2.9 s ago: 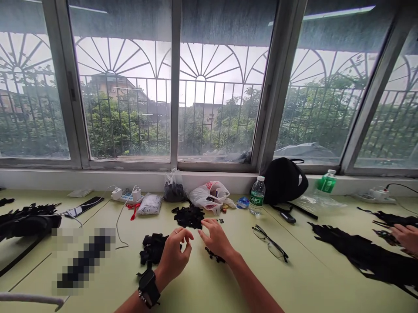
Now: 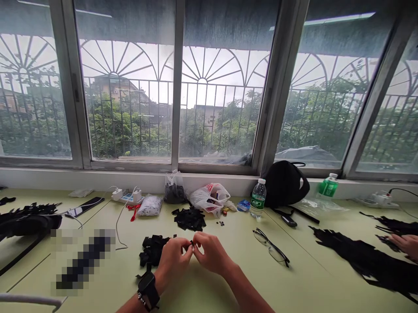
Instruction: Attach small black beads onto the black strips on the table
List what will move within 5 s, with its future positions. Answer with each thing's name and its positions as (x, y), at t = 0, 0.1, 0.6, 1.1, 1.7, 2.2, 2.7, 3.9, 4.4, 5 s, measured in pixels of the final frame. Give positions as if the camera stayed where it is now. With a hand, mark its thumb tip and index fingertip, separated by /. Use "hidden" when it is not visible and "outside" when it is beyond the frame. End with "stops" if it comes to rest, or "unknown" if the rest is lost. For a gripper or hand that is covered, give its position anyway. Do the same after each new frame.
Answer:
short black strip: (192, 244) (192, 245) (190, 247) (189, 248) (189, 247) hidden hidden (187, 237) (179, 237) (176, 242)
left hand: (192, 247)/(192, 255) (191, 249)/(191, 258) (191, 249)/(189, 259) (189, 250)/(187, 259) (189, 250)/(186, 259) (190, 250)/(184, 258) (190, 250)/(185, 258) (189, 237)/(186, 250) (183, 237)/(178, 249) (177, 243)/(182, 245)
right hand: (197, 249)/(196, 251) (196, 250)/(195, 252) (194, 251)/(195, 254) (194, 255)/(194, 256) (194, 255)/(194, 256) (189, 252)/(194, 256) (190, 251)/(194, 255) (189, 240)/(190, 245) (194, 248)/(196, 249) (204, 250)/(207, 252)

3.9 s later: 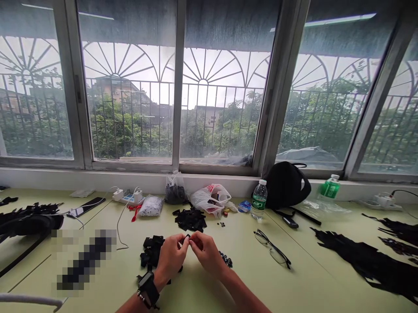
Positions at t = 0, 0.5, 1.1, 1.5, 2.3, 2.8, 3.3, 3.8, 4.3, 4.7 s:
short black strip: (187, 237) (180, 238) (177, 243) hidden hidden hidden hidden hidden hidden hidden
left hand: (190, 238)/(187, 251) (184, 238)/(179, 249) (178, 244)/(183, 246) (182, 247)/(187, 249) (186, 256)/(194, 258) (190, 266)/(199, 270) (195, 275)/(208, 277) unknown
right hand: (190, 241)/(191, 246) (195, 249)/(197, 250) (205, 251)/(208, 253) (210, 252)/(212, 253) (196, 241)/(192, 234) (196, 242)/(191, 235) (196, 243)/(190, 236) (200, 231)/(196, 234) (196, 232)/(196, 231) (197, 239)/(193, 235)

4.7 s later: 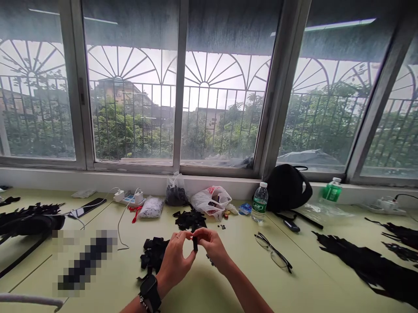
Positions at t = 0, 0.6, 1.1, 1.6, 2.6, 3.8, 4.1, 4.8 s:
short black strip: (195, 243) (193, 241) (192, 238) (189, 238) (188, 246) (187, 249) hidden hidden
left hand: (193, 251)/(195, 240) (191, 243)/(194, 243) (189, 238)/(189, 241) (194, 239)/(196, 238) (191, 247)/(193, 250) (191, 251)/(189, 259) stops
right hand: (197, 241)/(193, 237) (192, 242)/(195, 240) (190, 240)/(193, 241) (192, 242)/(193, 239) (194, 248)/(194, 251) (190, 252)/(193, 255) stops

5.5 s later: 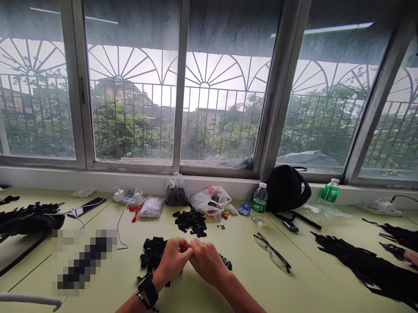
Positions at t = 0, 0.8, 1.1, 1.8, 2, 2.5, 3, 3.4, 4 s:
short black strip: hidden (185, 233) (184, 236) (191, 234) (174, 239) hidden hidden hidden hidden
left hand: (191, 250)/(189, 258) (186, 233)/(184, 244) (187, 232)/(186, 243) unknown
right hand: (189, 251)/(192, 255) (194, 236)/(194, 246) (189, 240)/(186, 244) (194, 237)/(194, 240) (205, 241)/(206, 244) (213, 251)/(214, 253) (205, 240)/(202, 241) (207, 238)/(202, 237) (198, 256)/(200, 256)

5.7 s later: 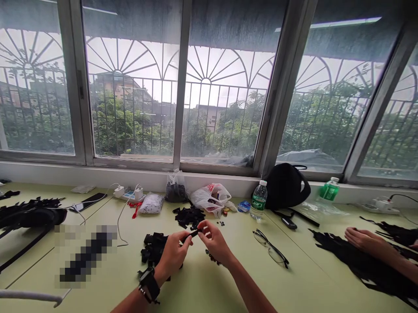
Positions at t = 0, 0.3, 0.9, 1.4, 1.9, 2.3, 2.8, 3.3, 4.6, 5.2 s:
short black strip: (193, 234) (191, 240) (188, 244) (187, 246) (189, 239) (190, 234) (190, 230) (179, 238) hidden hidden
left hand: (194, 237)/(196, 245) (192, 241)/(195, 248) (191, 246)/(187, 256) (190, 246)/(187, 257) (191, 247)/(187, 256) (189, 235)/(187, 247) (192, 233)/(193, 247) (189, 232)/(184, 245) (182, 247)/(188, 248) (190, 247)/(191, 251)
right hand: (199, 234)/(199, 232) (196, 246)/(195, 246) (194, 248)/(192, 251) (192, 248)/(192, 251) (190, 249)/(192, 251) (195, 238)/(194, 245) (191, 238)/(190, 246) (202, 232)/(201, 238) (191, 240)/(190, 245) (213, 252)/(211, 258)

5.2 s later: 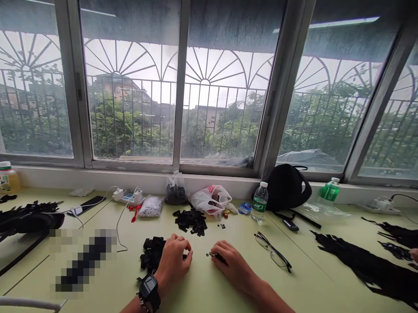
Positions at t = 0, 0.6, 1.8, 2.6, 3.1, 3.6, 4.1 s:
short black strip: hidden hidden (198, 225) (195, 244) (197, 246) (199, 243) (193, 242)
left hand: (190, 251)/(192, 255) (191, 252)/(192, 255) (191, 246)/(191, 253) (193, 247)/(193, 252) (193, 243)/(193, 249) (198, 243)/(199, 242) (196, 243)/(199, 245)
right hand: (214, 257)/(213, 262) (211, 264)/(199, 257) (202, 227)/(197, 229) (198, 240)/(197, 238) (197, 244)/(195, 243) (200, 240)/(198, 242) (201, 246)/(197, 245)

